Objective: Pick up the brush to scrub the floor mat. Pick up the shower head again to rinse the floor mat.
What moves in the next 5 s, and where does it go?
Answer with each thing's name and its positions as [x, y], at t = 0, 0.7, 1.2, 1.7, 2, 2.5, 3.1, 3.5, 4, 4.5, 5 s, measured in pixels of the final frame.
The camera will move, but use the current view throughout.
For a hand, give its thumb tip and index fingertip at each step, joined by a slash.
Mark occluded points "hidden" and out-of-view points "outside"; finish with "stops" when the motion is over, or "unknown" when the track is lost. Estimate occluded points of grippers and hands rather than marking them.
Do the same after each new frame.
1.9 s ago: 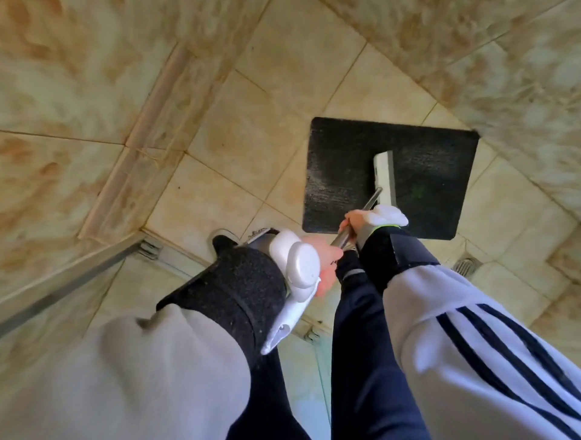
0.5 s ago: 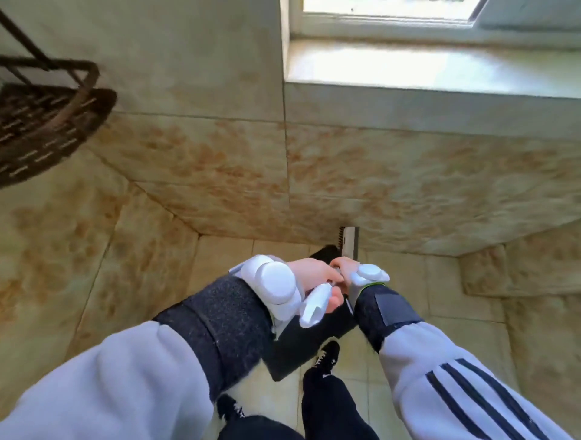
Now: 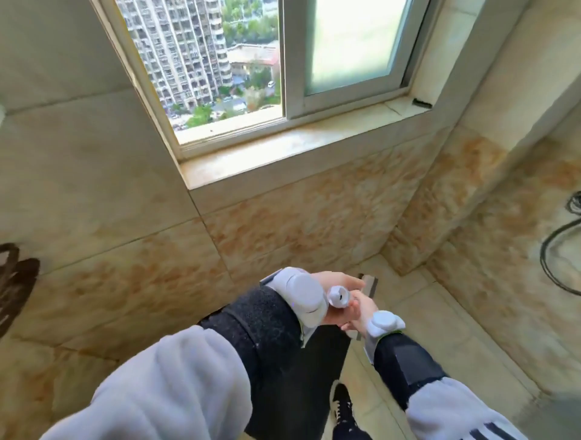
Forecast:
long-handled scrub brush: [352, 299] outside outside outside outside outside outside outside outside outside hidden
left hand: [361, 294]/[359, 300] outside outside unknown

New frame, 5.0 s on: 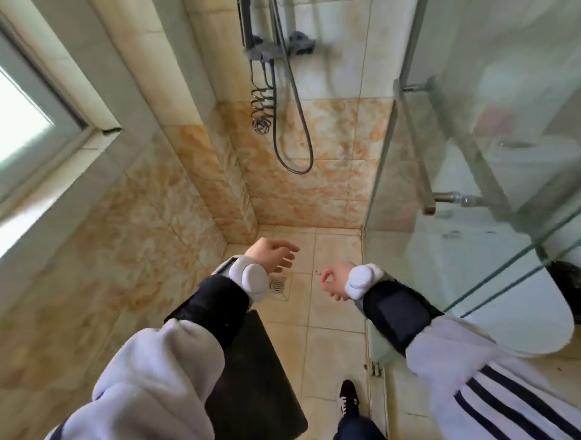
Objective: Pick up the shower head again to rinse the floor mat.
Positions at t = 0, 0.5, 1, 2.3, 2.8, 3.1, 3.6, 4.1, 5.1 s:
gray handheld shower head: hidden outside outside outside outside outside [238, 18] [254, 38] [111, 259]
left hand: [286, 250]/[299, 253] [256, 147]/[265, 146] [239, 54]/[249, 55] outside [270, 2]/[270, 6] [251, 25]/[252, 27] [259, 83]/[256, 87] [267, 96]/[265, 99] [159, 262]/[159, 269]
right hand: [324, 284]/[322, 286] [291, 146]/[287, 150] [285, 37]/[283, 40] outside outside [252, 27]/[250, 30] [274, 65]/[280, 80] [308, 42]/[309, 55] [174, 195]/[177, 198]

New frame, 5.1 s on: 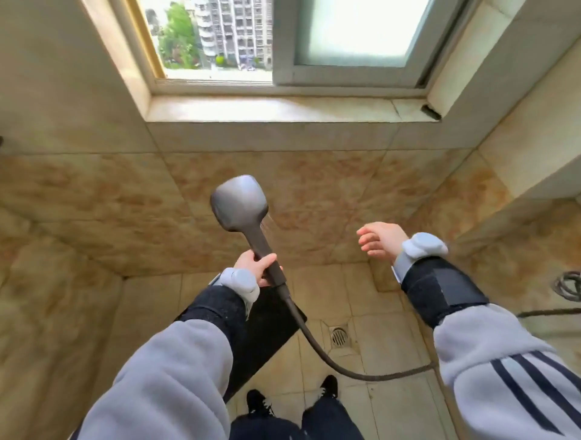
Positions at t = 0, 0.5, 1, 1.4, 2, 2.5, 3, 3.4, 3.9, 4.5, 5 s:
gray handheld shower head: [248, 223] [135, 267] [150, 299] [151, 316] [149, 313] [148, 316] [166, 344] [170, 353] [191, 406] [212, 405] [213, 386]
left hand: [275, 257]/[270, 258] [182, 280]/[177, 282] [181, 312]/[178, 311] [154, 359]/[153, 349] [166, 426]/[168, 414] [169, 421]/[173, 409] [165, 432]/[169, 417] outside/[176, 429] outside [186, 438]/[188, 428] [192, 420]/[193, 409]
right hand: [364, 228]/[360, 237] [182, 301]/[170, 286] [174, 325]/[173, 315] [175, 331]/[176, 324] [167, 328]/[179, 325] [165, 330]/[174, 328] [186, 355]/[191, 353] [183, 367]/[195, 362] [212, 388]/[209, 386] [230, 384]/[227, 382] [231, 362]/[226, 363]

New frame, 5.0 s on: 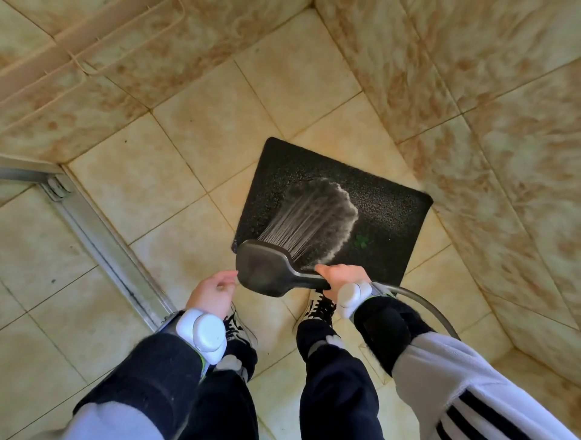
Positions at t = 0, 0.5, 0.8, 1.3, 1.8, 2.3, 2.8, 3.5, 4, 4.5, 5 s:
gray handheld shower head: [280, 272] [259, 234] [302, 213] [348, 215] [345, 215] [378, 219] [398, 211] [419, 206] [453, 198] [440, 179] [368, 184]
left hand: [228, 285]/[241, 272] [209, 258]/[209, 241] [234, 258]/[239, 246] [286, 255]/[295, 252] [310, 225]/[297, 198] [335, 225]/[330, 205] [340, 234]/[344, 220] [344, 238]/[350, 230] [337, 241]/[345, 235] [324, 248]/[335, 242] [283, 234]/[290, 223]
right hand: [326, 284]/[317, 273] [306, 252]/[299, 242] [340, 242]/[334, 227] [381, 251]/[378, 234] [381, 250]/[375, 240] [412, 257]/[406, 244] [427, 254]/[424, 244] [440, 252]/[440, 242] [454, 250]/[459, 244] [432, 231]/[445, 233] [382, 231]/[391, 233]

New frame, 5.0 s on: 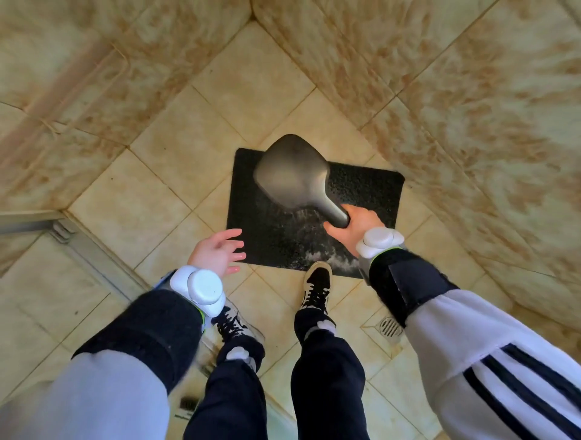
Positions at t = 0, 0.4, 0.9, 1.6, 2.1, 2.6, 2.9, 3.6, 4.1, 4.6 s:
gray handheld shower head: [303, 184] [336, 162] [299, 202] [285, 243] [333, 251] [361, 260] [365, 237] [359, 189] [370, 191] [370, 203]
left hand: [232, 243]/[241, 231] [276, 155]/[272, 139] [261, 153]/[273, 144] [268, 216]/[274, 201] [297, 232]/[303, 222] [305, 237]/[313, 230] [298, 229]/[306, 224] [286, 223]/[296, 219] stops
right hand: [323, 223]/[333, 223] [359, 217]/[363, 214] [318, 257]/[319, 248] [294, 286]/[296, 279] [337, 293]/[340, 284] [364, 303]/[368, 294] [366, 281]/[370, 271] [364, 236]/[370, 229] [373, 239]/[379, 231] [372, 248]/[376, 240]

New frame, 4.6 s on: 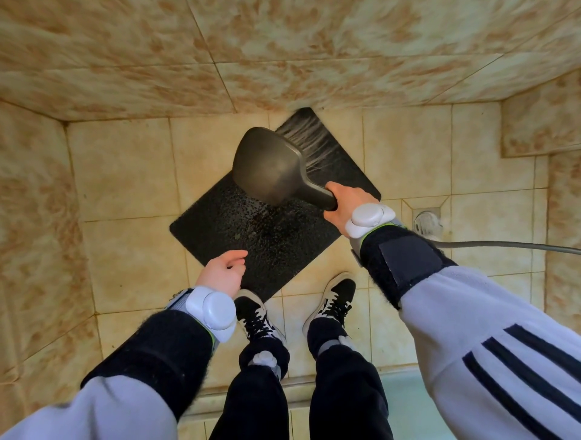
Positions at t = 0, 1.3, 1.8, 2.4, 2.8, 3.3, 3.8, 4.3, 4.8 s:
gray handheld shower head: [285, 175] [315, 160] [295, 163] [249, 197] [230, 188] [232, 194] [223, 235] [309, 181] [423, 49]
left hand: [237, 265]/[247, 251] [203, 275]/[220, 267] [174, 259]/[196, 251] [109, 296]/[137, 282] [76, 321]/[106, 305] [104, 319]/[130, 306] [134, 280]/[145, 264] [203, 242]/[219, 226] [475, 94]/[430, 125]
right hand: [325, 209]/[323, 197] [316, 207]/[325, 211] [299, 211]/[307, 213] [256, 243]/[265, 244] [221, 222]/[244, 239] [237, 238]/[250, 242] [262, 252]/[265, 239] [345, 226]/[350, 215] [452, 169]/[444, 159]

